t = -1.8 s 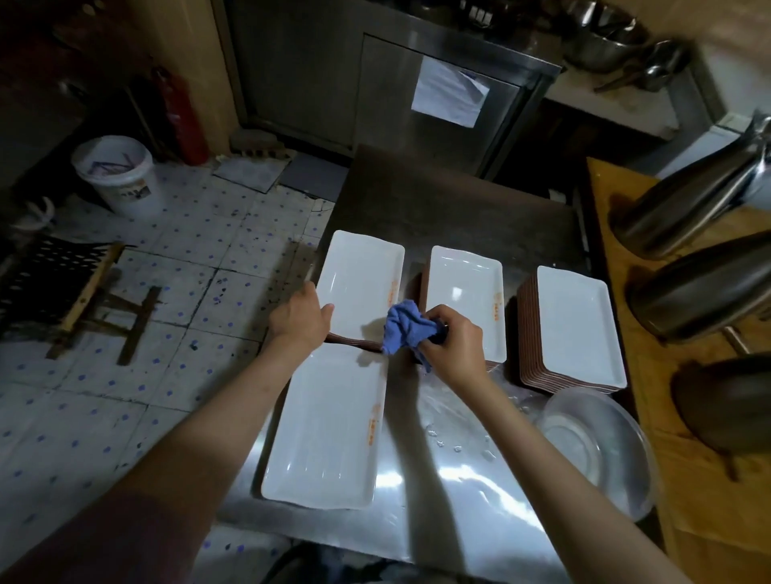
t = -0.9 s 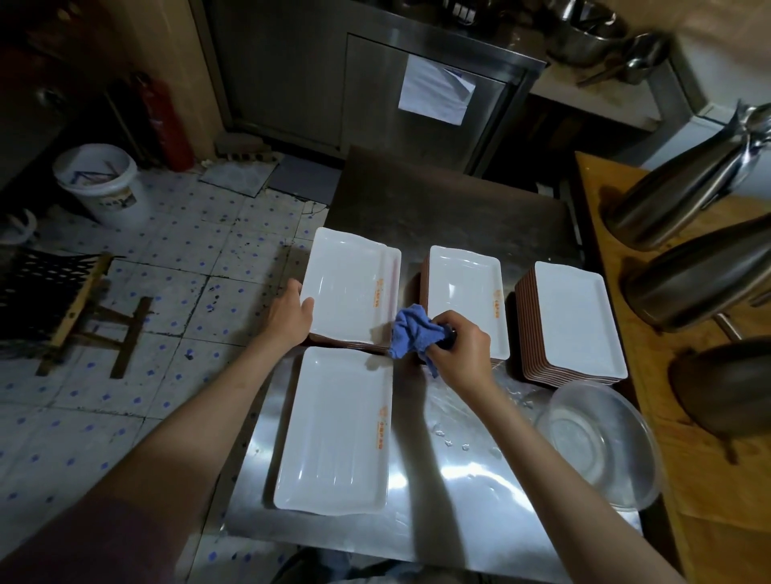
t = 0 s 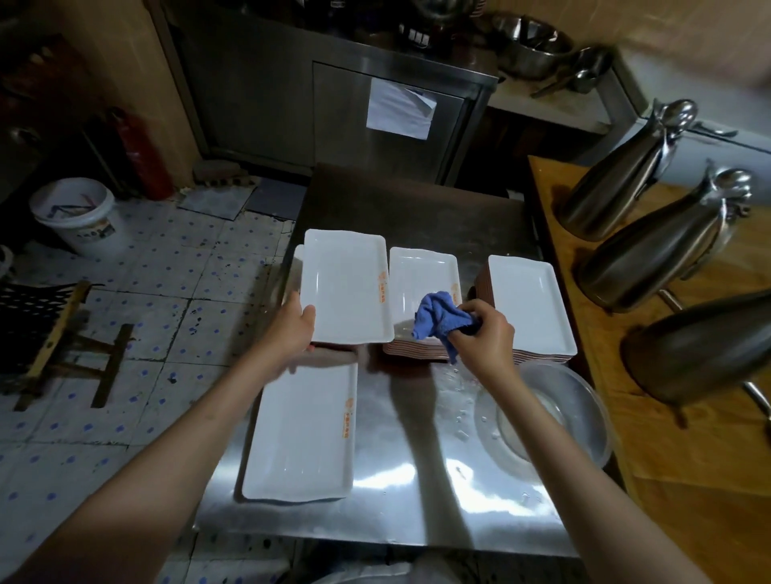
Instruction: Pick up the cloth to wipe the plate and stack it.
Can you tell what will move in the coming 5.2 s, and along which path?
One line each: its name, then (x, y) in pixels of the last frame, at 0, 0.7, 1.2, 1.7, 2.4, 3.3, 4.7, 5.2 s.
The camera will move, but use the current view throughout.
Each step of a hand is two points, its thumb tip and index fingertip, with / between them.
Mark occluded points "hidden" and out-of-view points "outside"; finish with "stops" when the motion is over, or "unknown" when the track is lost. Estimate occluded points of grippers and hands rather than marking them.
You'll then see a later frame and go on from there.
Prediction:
blue cloth: (440, 318) (565, 362) (603, 379) (603, 384) (607, 393) (569, 393) (607, 321) (579, 315)
white rectangular plate: (346, 287) (472, 341) (511, 355) (529, 352) (552, 343) (542, 339) (571, 369) (577, 385)
left hand: (309, 302)/(308, 297) (441, 351)/(436, 344) (484, 375)/(477, 364) (496, 373)/(484, 358) (507, 364)/(495, 353) (515, 364)/(514, 360) (540, 377)/(537, 381) (547, 383)/(543, 391)
right hand: (453, 331)/(453, 320) (575, 376)/(577, 363) (612, 391)/(619, 378) (615, 396)/(619, 384) (618, 406)/(622, 394) (586, 412)/(575, 393) (624, 324)/(634, 308) (597, 315)/(594, 303)

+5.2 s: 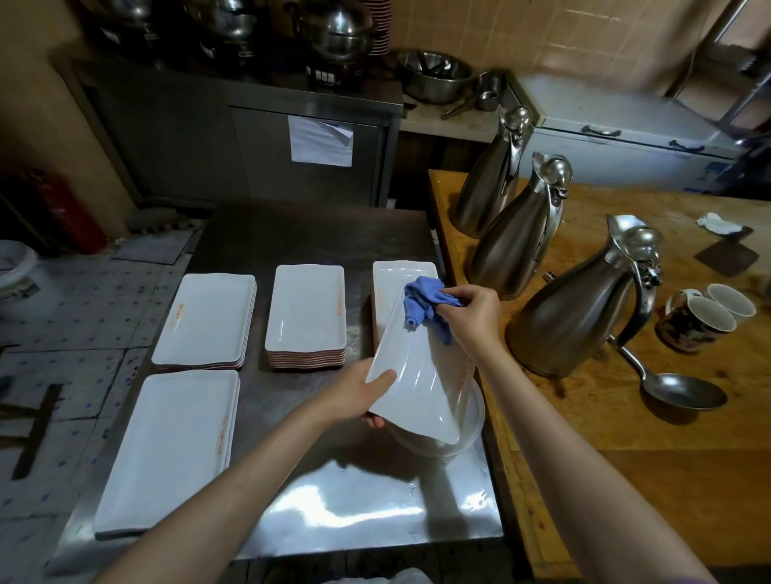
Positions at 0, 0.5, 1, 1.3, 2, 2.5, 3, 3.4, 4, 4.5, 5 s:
blue cloth: (426, 302) (402, 323) (382, 373) (389, 382) (386, 382) (404, 359) (387, 373) (401, 339) (410, 303) (392, 301) (360, 346)
white rectangular plate: (424, 366) (418, 355) (403, 331) (395, 332) (385, 331) (379, 333) (376, 331) (381, 331) (385, 343) (387, 348) (381, 339)
left hand: (394, 369)/(397, 377) (391, 362)/(391, 371) (387, 343)/(380, 352) (373, 347)/(373, 350) (359, 354)/(358, 347) (355, 355)/(357, 349) (352, 357)/(353, 351) (356, 357)/(357, 352) (360, 362)/(363, 358) (366, 368)/(367, 359) (359, 355)/(358, 353)
right hand: (441, 300)/(438, 289) (416, 319)/(411, 312) (402, 370)/(387, 362) (413, 377)/(398, 371) (380, 406)/(378, 362) (397, 359)/(407, 341) (378, 392)/(386, 354) (410, 350)/(413, 328) (422, 306)/(419, 281) (408, 291)/(407, 280) (376, 339)/(365, 329)

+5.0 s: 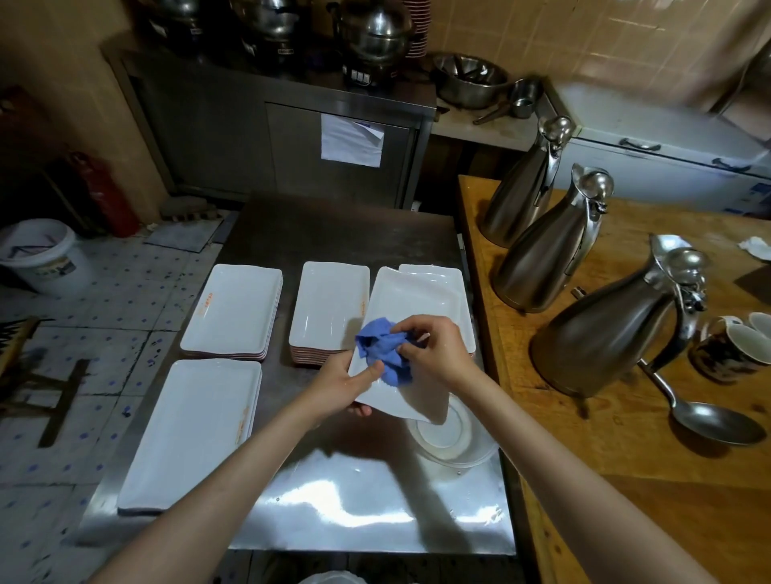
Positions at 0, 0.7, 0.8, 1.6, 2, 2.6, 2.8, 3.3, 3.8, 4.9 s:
blue cloth: (384, 349) (393, 388) (385, 389) (274, 398) (257, 404) (249, 402) (245, 400) (247, 378) (253, 342) (265, 338)
white rectangular plate: (406, 343) (377, 336) (367, 338) (204, 405) (189, 426) stops
left hand: (384, 358)/(382, 356) (350, 358)/(353, 356) (340, 361)/(345, 355) (176, 441)/(177, 434) (155, 464)/(145, 445) (165, 457)/(144, 434) (171, 460)/(153, 430) (180, 390)/(156, 373) (203, 322)/(190, 304) (183, 309)/(182, 312)
right hand: (401, 343)/(391, 333) (415, 382)/(399, 375) (406, 382)/(390, 373) (295, 388)/(279, 380) (281, 392)/(266, 384) (272, 388)/(257, 382) (269, 387)/(252, 381) (272, 369)/(256, 362) (276, 337)/(259, 328) (283, 334)/(275, 324)

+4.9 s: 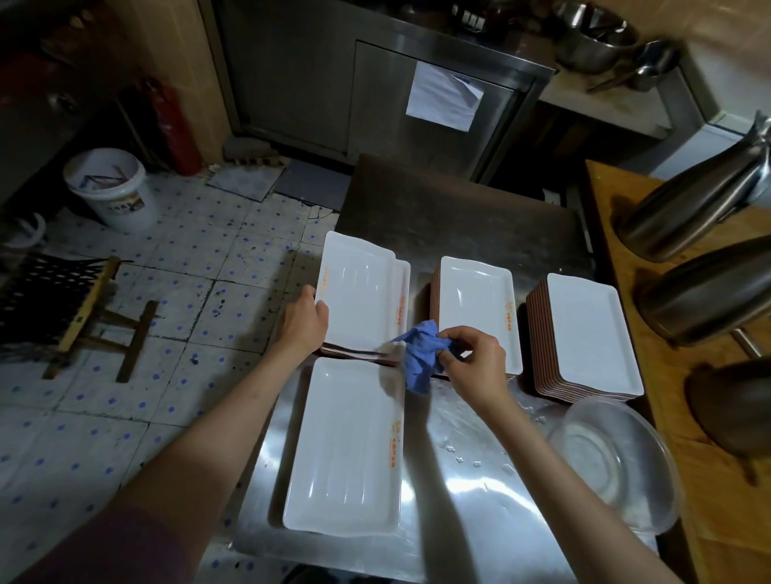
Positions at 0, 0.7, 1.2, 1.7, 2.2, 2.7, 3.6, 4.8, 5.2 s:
blue cloth: (422, 353) (482, 359) (572, 396) (650, 434) (673, 448) (679, 458) (656, 438) (700, 372) (679, 364)
white rectangular plate: (355, 293) (399, 299) (483, 337) (550, 374) (589, 389) (632, 388) (603, 371) (638, 417) (633, 420)
left hand: (318, 299)/(313, 300) (363, 315)/(357, 304) (459, 365)/(447, 342) (526, 399)/(514, 365) (554, 410)/(546, 369) (583, 408)/(591, 374) (576, 400)/(564, 374) (606, 436)/(599, 405) (609, 436)/(601, 400)
right hand: (442, 351)/(435, 339) (504, 360)/(501, 348) (598, 398)/(593, 385) (673, 435)/(675, 420) (701, 452)/(696, 433) (706, 462)/(701, 443) (652, 463)/(655, 429) (702, 383)/(722, 362) (688, 373)/(696, 347)

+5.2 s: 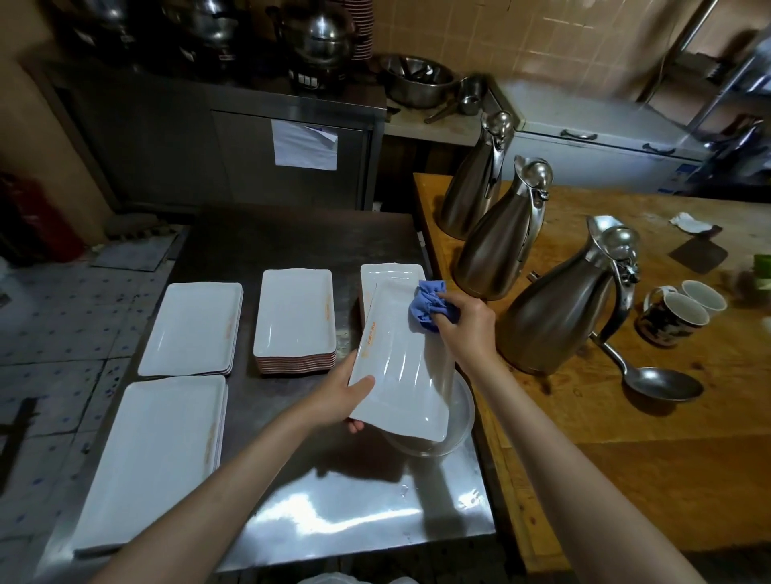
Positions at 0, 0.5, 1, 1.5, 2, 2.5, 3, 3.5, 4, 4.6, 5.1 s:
blue cloth: (430, 305) (411, 306) (384, 348) (385, 390) (398, 375) (402, 364) (388, 362) (376, 378) (399, 340) (407, 301) (361, 340)
white rectangular plate: (404, 359) (409, 376) (404, 362) (389, 345) (385, 337) (381, 339) (383, 338) (376, 332) (386, 337) (390, 351) (379, 341)
left hand: (375, 375)/(376, 349) (382, 383)/(385, 357) (378, 374)/(381, 360) (366, 360)/(362, 341) (362, 359)/(355, 334) (359, 359)/(356, 339) (360, 359)/(356, 338) (353, 354)/(349, 336) (362, 362)/(358, 337) (367, 363)/(366, 344) (352, 350)/(353, 338)
right hand: (435, 310)/(440, 288) (418, 308)/(420, 292) (399, 349)/(393, 336) (405, 391)/(394, 375) (406, 383)/(402, 356) (398, 368)/(407, 354) (398, 366)/(397, 333) (384, 382)/(382, 368) (419, 340)/(410, 325) (423, 293)/(427, 284) (374, 339)/(371, 329)

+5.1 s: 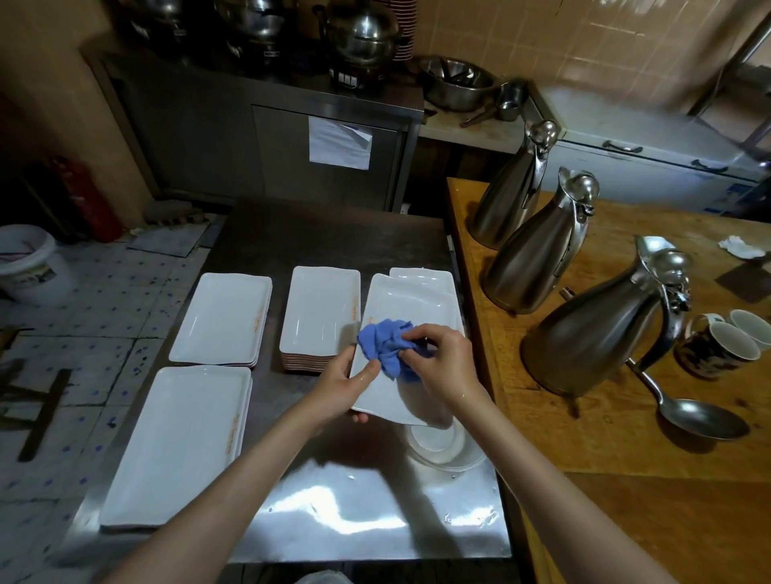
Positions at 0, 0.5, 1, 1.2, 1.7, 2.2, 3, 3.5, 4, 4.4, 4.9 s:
blue cloth: (389, 347) (380, 387) (369, 373) (344, 356) (271, 354) (237, 364) (227, 368) (241, 343) (248, 316) (259, 318) (262, 320)
white rectangular plate: (406, 349) (389, 341) (347, 335) (311, 340) (216, 390) (195, 426) (193, 439) (191, 446) stops
left hand: (379, 356)/(381, 343) (364, 360)/(363, 344) (327, 365)/(320, 341) (283, 377)/(276, 350) (180, 433)/(181, 409) (153, 468)/(150, 443) (146, 468)/(127, 441) (178, 382)/(171, 367) (196, 342)/(180, 324) (193, 337)/(175, 334) (174, 325)/(171, 332)
right hand: (402, 347)/(399, 336) (403, 396)/(392, 385) (404, 371)/(395, 365) (377, 357)/(371, 351) (304, 347)/(298, 344) (275, 355)/(262, 352) (263, 359)/(251, 355) (272, 336)/(262, 331) (280, 312)/(269, 306) (288, 317)/(280, 311) (291, 318)/(284, 313)

